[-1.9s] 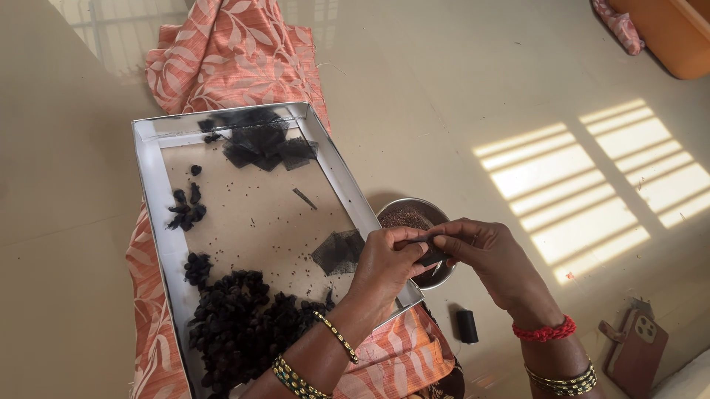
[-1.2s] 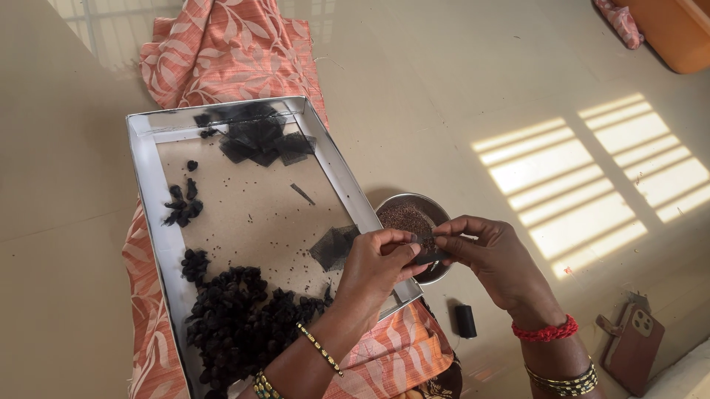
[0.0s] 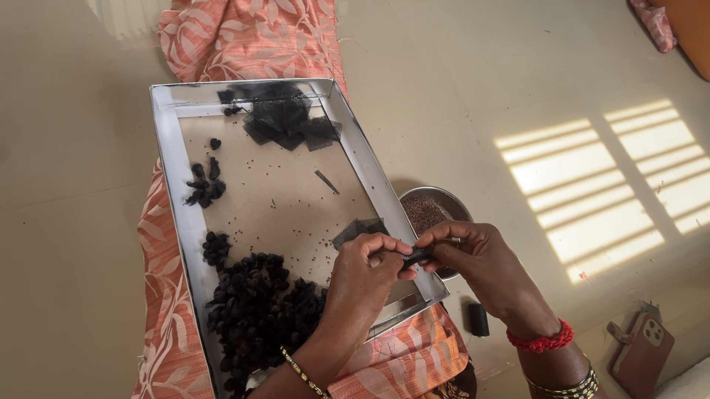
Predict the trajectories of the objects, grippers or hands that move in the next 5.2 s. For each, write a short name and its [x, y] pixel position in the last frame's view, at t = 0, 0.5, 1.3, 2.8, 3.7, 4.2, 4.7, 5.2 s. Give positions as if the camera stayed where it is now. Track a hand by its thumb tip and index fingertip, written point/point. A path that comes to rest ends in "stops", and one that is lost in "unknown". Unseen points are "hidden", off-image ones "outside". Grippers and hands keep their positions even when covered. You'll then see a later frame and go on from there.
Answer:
left hand: [400, 253]/[412, 254] [397, 251]/[408, 253] [404, 259]/[406, 248] [404, 250]/[405, 236] [412, 261]/[407, 255] [402, 255]/[408, 248] [409, 284]/[419, 260] [394, 252]/[407, 255]
right hand: [431, 247]/[419, 246] [422, 261]/[410, 246] [423, 254]/[413, 247] [431, 249]/[418, 241] [421, 258]/[416, 251] [424, 258]/[416, 250] [436, 257]/[432, 248] [426, 258]/[426, 250]

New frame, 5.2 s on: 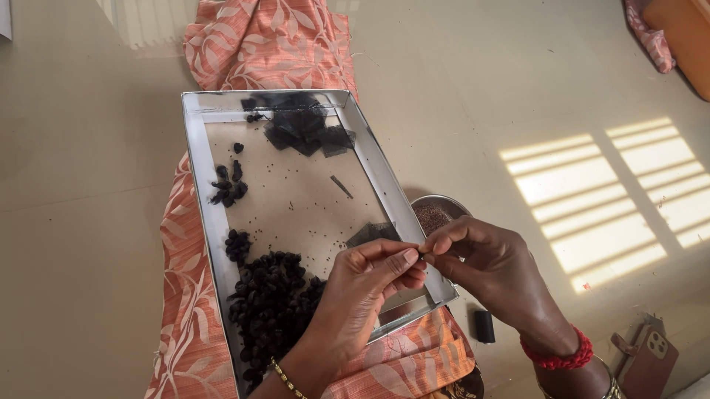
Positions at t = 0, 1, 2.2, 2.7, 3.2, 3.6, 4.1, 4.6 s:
black mesh square wrapped into a seed bundle: [422, 256] [422, 260] [248, 213] stops
black mesh square wrapped into a seed bundle: hidden hidden hidden [375, 245] [407, 234] [380, 241] [372, 242] [372, 251]
left hand: [406, 250]/[418, 255] [418, 268]/[420, 258] [312, 245]/[310, 224] [339, 250]/[344, 238] [397, 230]/[392, 224] [371, 232]/[371, 236] [365, 234]/[367, 240] [386, 249]/[386, 246]
right hand: [436, 258]/[437, 250] [434, 259]/[433, 252] [287, 199]/[284, 188] [393, 267]/[381, 246] [420, 239]/[413, 232] [417, 245]/[412, 236] [438, 244]/[430, 231] [433, 243]/[428, 235]

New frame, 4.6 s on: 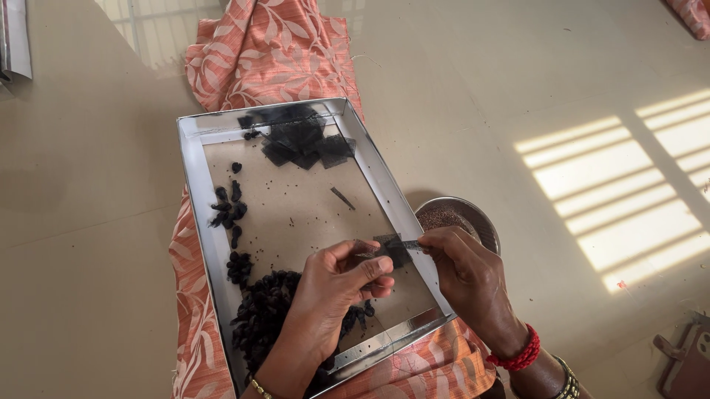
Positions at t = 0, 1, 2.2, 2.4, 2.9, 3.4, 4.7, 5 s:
black mesh square wrapped into a seed bundle: [367, 259] [375, 287] [344, 288] [339, 288] [399, 264] [431, 247] [458, 228] [461, 229]
black mesh square: [408, 245] [402, 269] [389, 276] [387, 277] hidden hidden hidden hidden
left hand: [381, 257]/[382, 253] [389, 286]/[384, 298] unknown
right hand: [431, 247]/[425, 239] [422, 268]/[412, 244] [410, 288]/[391, 259] [416, 253]/[409, 221] [432, 266]/[425, 246] [447, 254]/[442, 245] [492, 221]/[484, 215] [483, 229]/[477, 222]

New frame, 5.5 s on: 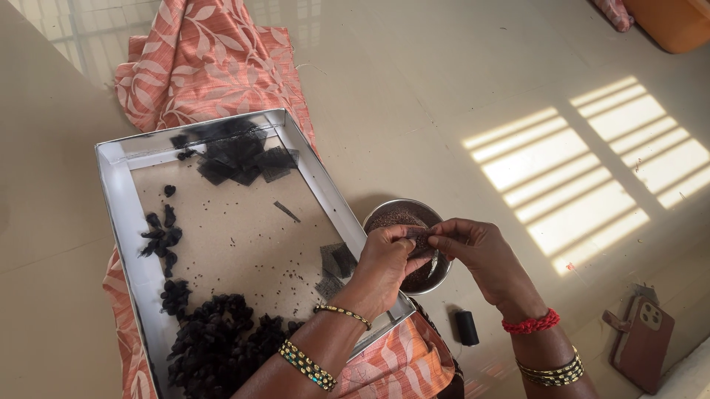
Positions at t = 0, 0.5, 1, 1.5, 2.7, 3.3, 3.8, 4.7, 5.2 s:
black mesh square wrapped into a seed bundle: [420, 243] [410, 260] [391, 274] [384, 277] [383, 284] [384, 282] [385, 267] [384, 283] [350, 320]
left hand: [412, 242]/[428, 237] [402, 252]/[412, 254] [381, 267]/[391, 271] [372, 270]/[385, 271] [375, 275]/[390, 276] [378, 275]/[394, 274] [375, 263]/[385, 260] [371, 278]/[384, 278] [332, 317]/[347, 310]
right hand: [435, 241]/[429, 236] [427, 252]/[425, 252] [402, 266]/[397, 264] [397, 272]/[389, 264] [393, 289]/[393, 269] [395, 281]/[398, 277] [433, 235]/[434, 229] [398, 275]/[390, 267] [365, 309]/[355, 305]

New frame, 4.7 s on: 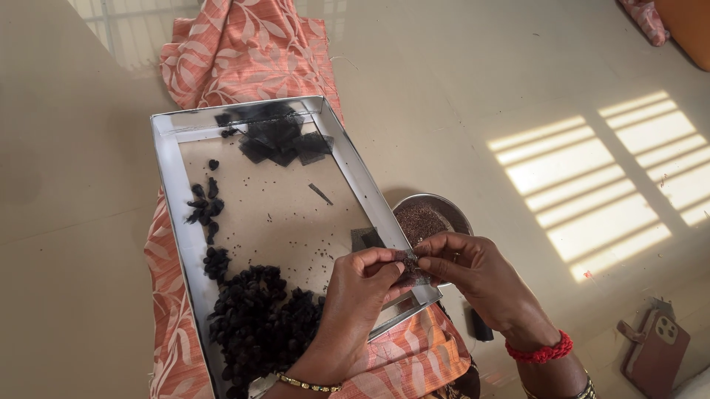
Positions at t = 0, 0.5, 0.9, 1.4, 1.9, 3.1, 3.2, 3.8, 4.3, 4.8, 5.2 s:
black mesh square wrapped into a seed bundle: [410, 268] [378, 300] [361, 327] [353, 335] [352, 330] [356, 334] [355, 334] [356, 339] stops
left hand: [400, 262]/[412, 264] [363, 294]/[376, 290] [344, 326]/[356, 317] [341, 330]/[353, 321] [340, 343]/[341, 317] [340, 334]/[350, 320] [345, 335]/[355, 325] [349, 341]/[354, 333] [352, 345]/[354, 333] [343, 334]/[357, 327] [357, 348]/[358, 337]
right hand: [425, 263]/[416, 254] [393, 290]/[384, 287] [373, 314]/[360, 317] [367, 337]/[352, 321] [372, 321]/[362, 315] [367, 330]/[355, 324] [363, 335]/[350, 329] [366, 338]/[354, 335] [367, 339]/[357, 334] [368, 338]/[356, 334] [373, 337]/[363, 335]

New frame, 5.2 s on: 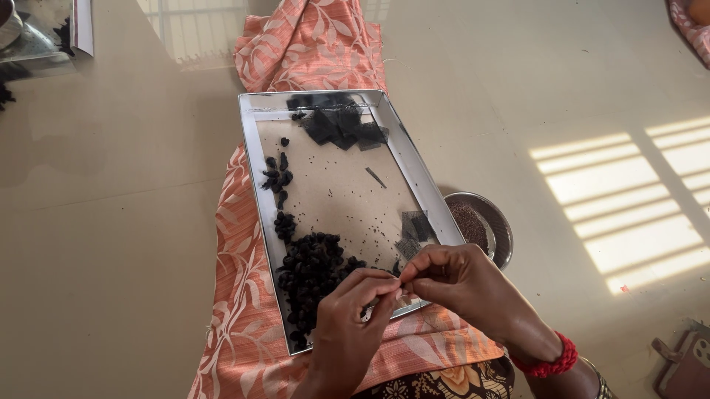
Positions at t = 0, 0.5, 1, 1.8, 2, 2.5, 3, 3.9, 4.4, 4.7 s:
black mesh square wrapped into a seed bundle: [401, 286] [398, 286] [398, 285] [395, 284] [387, 283] [299, 209] [287, 194] stops
black mesh square: hidden hidden hidden hidden hidden hidden [406, 231] [402, 241] [406, 238] [391, 237]
left hand: [397, 294]/[397, 286] [381, 276]/[392, 270] [392, 294]/[396, 285] [388, 292]/[392, 286] [385, 299]/[386, 293] [335, 275]/[337, 263] [349, 272]/[356, 265] [397, 236]/[389, 221] [394, 238]/[393, 240] [377, 229]/[381, 235]
right hand: [412, 285]/[403, 284] [412, 289]/[408, 273] [408, 289]/[403, 277] [402, 289]/[402, 276] [396, 285]/[398, 275] [305, 206]/[301, 198] [405, 236]/[401, 223] [419, 240]/[406, 233] [413, 235]/[398, 221] [416, 239]/[409, 233]

